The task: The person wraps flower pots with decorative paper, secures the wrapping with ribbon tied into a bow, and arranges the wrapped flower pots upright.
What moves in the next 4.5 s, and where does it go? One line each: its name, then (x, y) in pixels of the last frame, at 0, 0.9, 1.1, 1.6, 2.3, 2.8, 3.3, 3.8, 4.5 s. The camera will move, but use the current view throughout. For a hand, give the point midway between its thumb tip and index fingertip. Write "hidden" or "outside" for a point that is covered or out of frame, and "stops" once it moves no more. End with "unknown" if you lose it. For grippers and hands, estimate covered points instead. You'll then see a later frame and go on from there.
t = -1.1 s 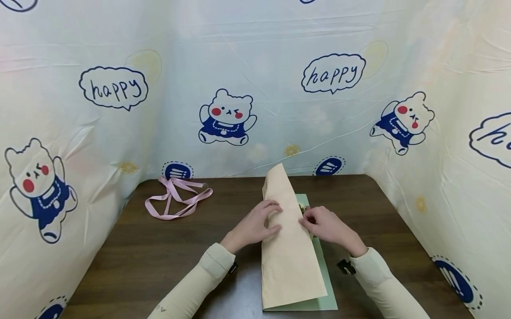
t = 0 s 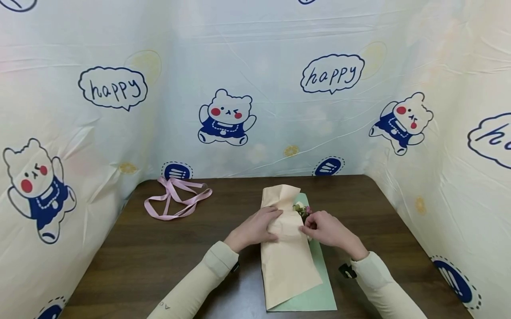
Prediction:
peach and green wrapping paper: (291, 248) (291, 248) (290, 248) (289, 242) (289, 238) (288, 235) (286, 225) (279, 220) (280, 219)
small pot of flowers: (303, 213) (303, 213) (303, 213) (303, 213) (305, 222) (304, 223) (281, 205) (264, 200) (264, 201)
left hand: (273, 225) (271, 226) (272, 226) (277, 225) (275, 217) (275, 215) (262, 219) stops
right hand: (297, 234) (289, 239) (283, 245) (267, 257) (265, 252) (267, 247) (274, 242) (277, 236) (278, 237)

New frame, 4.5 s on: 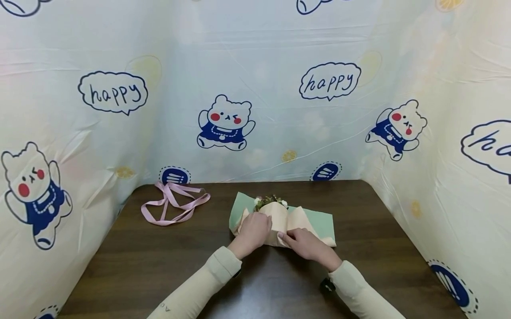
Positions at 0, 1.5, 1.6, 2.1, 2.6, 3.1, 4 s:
left hand: (260, 225) (260, 226) (260, 226) (258, 227) (257, 228) (254, 229) (248, 224)
right hand: (277, 241) (277, 220) (275, 217) (267, 225) (267, 223) (263, 224) (263, 226)

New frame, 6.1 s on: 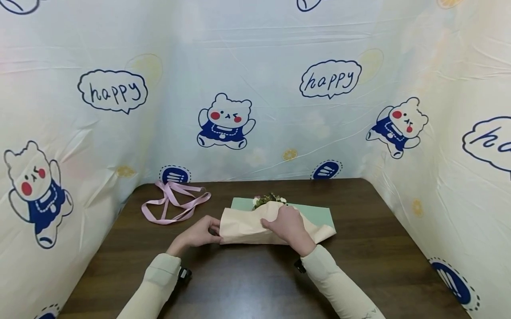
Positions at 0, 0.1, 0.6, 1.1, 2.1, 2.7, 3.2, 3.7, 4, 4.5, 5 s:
left hand: (218, 238) (218, 235) (217, 214) (220, 221) (222, 225) (225, 226) (226, 235) (225, 232) (229, 228) (230, 240) (229, 238)

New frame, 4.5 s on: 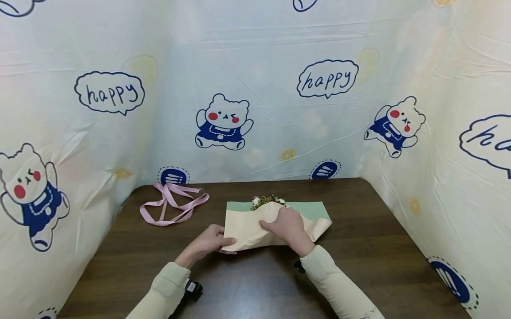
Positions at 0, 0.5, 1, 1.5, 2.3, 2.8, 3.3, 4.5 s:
left hand: (229, 241) (228, 239) (235, 232) (241, 233) (236, 222) (247, 221) (244, 233) (244, 224)

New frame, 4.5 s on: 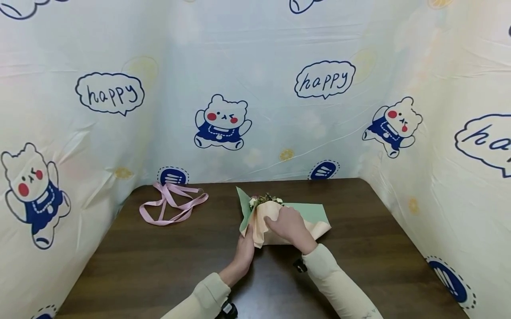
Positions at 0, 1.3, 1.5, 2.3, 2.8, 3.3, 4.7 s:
left hand: (242, 223) (255, 215) (255, 215) (261, 217) (257, 220) (261, 226) unknown
right hand: (265, 222) (266, 227) (267, 229) (264, 229) (263, 228) (266, 230) (289, 219)

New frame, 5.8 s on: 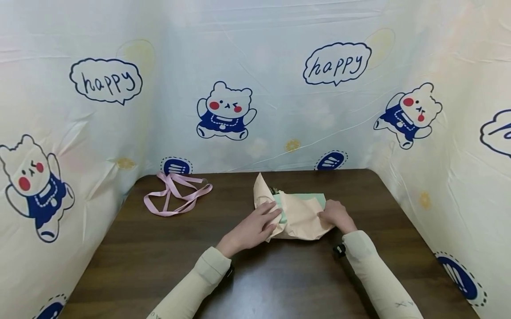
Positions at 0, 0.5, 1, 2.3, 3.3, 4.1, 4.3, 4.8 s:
peach and green wrapping paper: (291, 214) (292, 214) (293, 213) (295, 212) (288, 210) (281, 209) stops
right hand: (315, 217) (318, 215) (322, 207) (317, 223) (298, 208) (289, 204) (284, 207) (284, 206)

